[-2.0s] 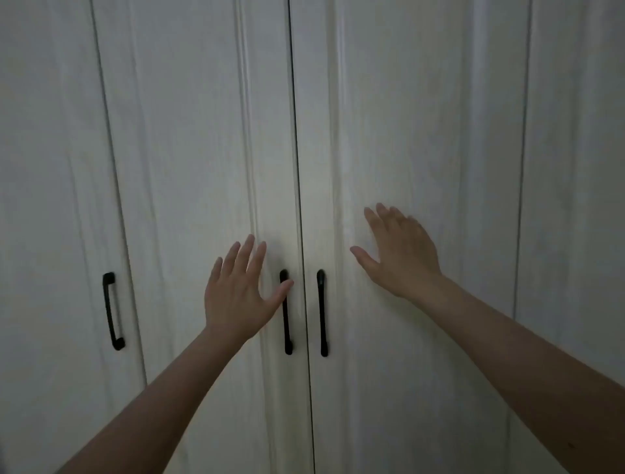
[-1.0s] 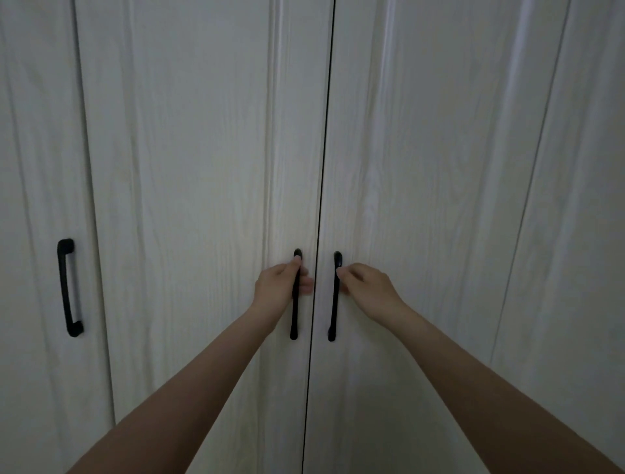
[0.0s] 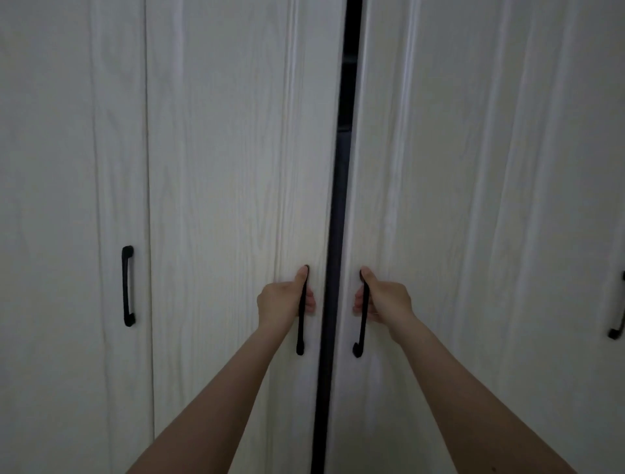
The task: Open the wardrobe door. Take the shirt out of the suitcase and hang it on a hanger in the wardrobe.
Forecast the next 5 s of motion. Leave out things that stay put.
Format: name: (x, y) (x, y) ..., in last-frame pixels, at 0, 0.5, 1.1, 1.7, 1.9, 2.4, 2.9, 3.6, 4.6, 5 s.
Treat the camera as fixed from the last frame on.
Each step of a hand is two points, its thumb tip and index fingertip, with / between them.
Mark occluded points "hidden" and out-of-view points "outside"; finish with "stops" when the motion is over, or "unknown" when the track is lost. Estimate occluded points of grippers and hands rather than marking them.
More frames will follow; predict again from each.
white wardrobe door: (241, 230) (206, 240) (173, 235) (130, 258) (110, 253) (82, 257) outside outside stops
white wardrobe door: (415, 230) (466, 238) (510, 244) (527, 263) (545, 263) (584, 278) outside outside hidden hidden
left hand: (307, 264)/(314, 295) (296, 316)/(262, 336) (221, 354)/(261, 284) (194, 394)/(169, 354) (113, 425)/(85, 399) (6, 446)/(25, 383) (108, 389)/(68, 320) (22, 192)/(72, 121) unknown
right hand: (361, 268)/(355, 295) (400, 302)/(423, 315) (479, 358)/(465, 284) (480, 419)/(470, 350) (513, 416)/(495, 357) (575, 452)/(570, 380) (557, 448)/(595, 375) (356, 220)/(385, 178) unknown

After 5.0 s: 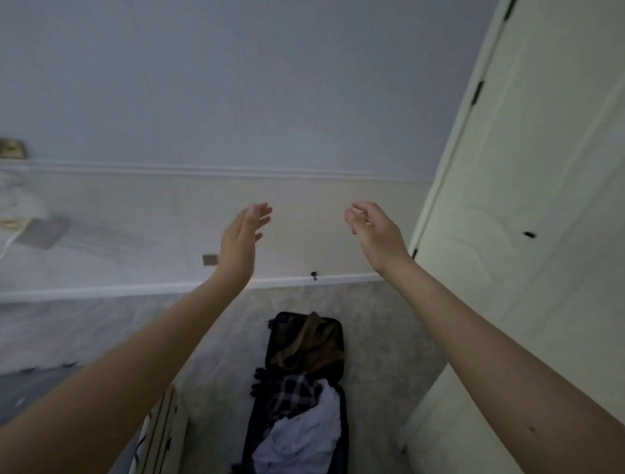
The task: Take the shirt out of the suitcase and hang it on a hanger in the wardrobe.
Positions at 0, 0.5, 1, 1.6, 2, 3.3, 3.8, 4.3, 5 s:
lavender shirt: (303, 438) (303, 438) (303, 438) (303, 438) (294, 444) (293, 402) (289, 397) (296, 348) (282, 243)
left hand: (251, 207)/(268, 207) (232, 248)/(240, 250) (252, 285)/(256, 284) (279, 382)/(279, 377) (282, 430)/(278, 427) (272, 361)/(276, 354) (263, 354)/(263, 354) (256, 315)/(257, 318) (233, 213)/(238, 223)
right hand: (348, 208)/(350, 203) (303, 246)/(306, 248) (305, 282)/(311, 282) (316, 375)/(321, 370) (304, 420)/(305, 411) (306, 386)/(308, 388) (310, 375)/(308, 371) (321, 330)/(317, 326) (337, 213)/(336, 215)

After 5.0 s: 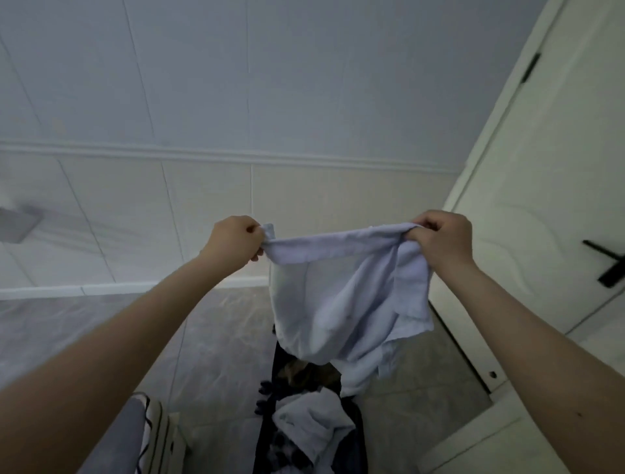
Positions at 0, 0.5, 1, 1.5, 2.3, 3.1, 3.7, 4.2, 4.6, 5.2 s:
left hand: (254, 228)/(261, 242) (220, 344)/(246, 347) unknown
right hand: (408, 232)/(406, 235) outside/(573, 78) unknown

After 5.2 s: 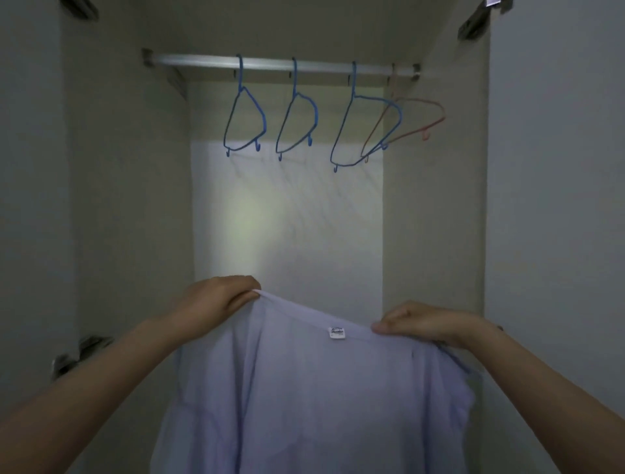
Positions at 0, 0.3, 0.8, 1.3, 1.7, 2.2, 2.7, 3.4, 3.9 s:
lavender shirt: (322, 391) (302, 338) (242, 280) (207, 253) (204, 273) (223, 345) (236, 373) (235, 374) (242, 361)
blue plastic hanger: (244, 119) (244, 119) (244, 119) (244, 104) (246, 122) (241, 248) (273, 311) (319, 336) (305, 332)
left hand: (257, 290)/(262, 283) (255, 257)/(247, 270) (237, 195)/(240, 205) (214, 183)/(218, 194) (203, 201)/(208, 207) (181, 241)/(214, 264) (241, 286)/(245, 295) (242, 273)/(244, 279) (249, 261)/(249, 265)
right hand: (366, 323)/(391, 344) (336, 273)/(364, 281) (289, 121)/(278, 140) (255, 100)/(247, 100) (270, 118)/(261, 127) (298, 267)/(288, 258) (297, 277)/(285, 283) (307, 304)/(299, 311) (294, 302)/(285, 310)

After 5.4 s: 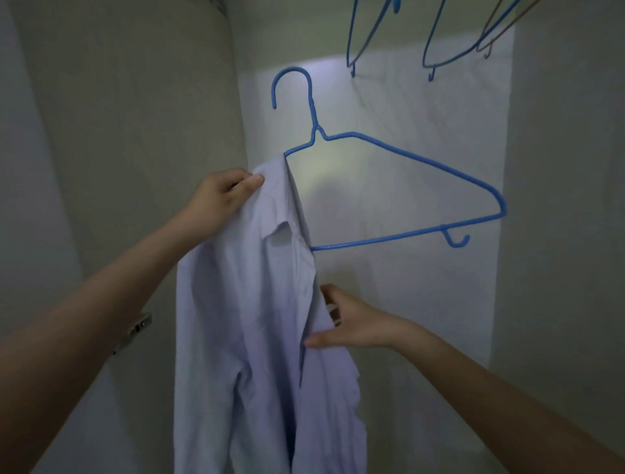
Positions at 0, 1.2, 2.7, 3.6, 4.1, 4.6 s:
lavender shirt: (264, 327) (318, 346) (346, 322) (325, 244) (300, 161) (299, 160)
blue plastic hanger: (332, 186) (324, 250) (324, 226) (278, 126) outside (259, 4)
left hand: (258, 176)/(252, 196) (272, 237)/(262, 254) (284, 218)/(287, 223) (251, 134)/(259, 135) (182, 51)/(196, 52) (193, 87)/(211, 90)
right hand: (301, 340)/(306, 298) (363, 224)/(376, 235) (382, 204)/(376, 211) (358, 99)/(353, 102) outside outside

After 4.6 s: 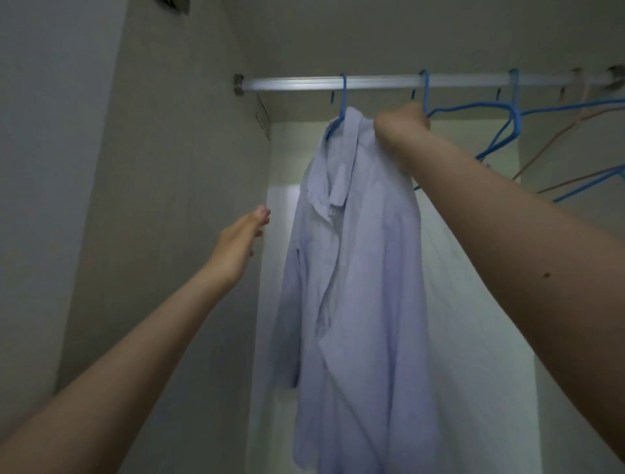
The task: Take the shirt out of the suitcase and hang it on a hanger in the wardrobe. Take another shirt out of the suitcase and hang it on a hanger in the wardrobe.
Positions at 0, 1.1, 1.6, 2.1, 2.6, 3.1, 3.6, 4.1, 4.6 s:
lavender shirt: (356, 293) (421, 418) hidden hidden hidden hidden hidden hidden hidden
blue plastic hanger: (342, 147) (428, 90) hidden hidden hidden hidden hidden hidden hidden
left hand: (258, 205)/(269, 208) (199, 206)/(222, 215) unknown
right hand: (386, 121)/(395, 121) (382, 119)/(360, 115) unknown

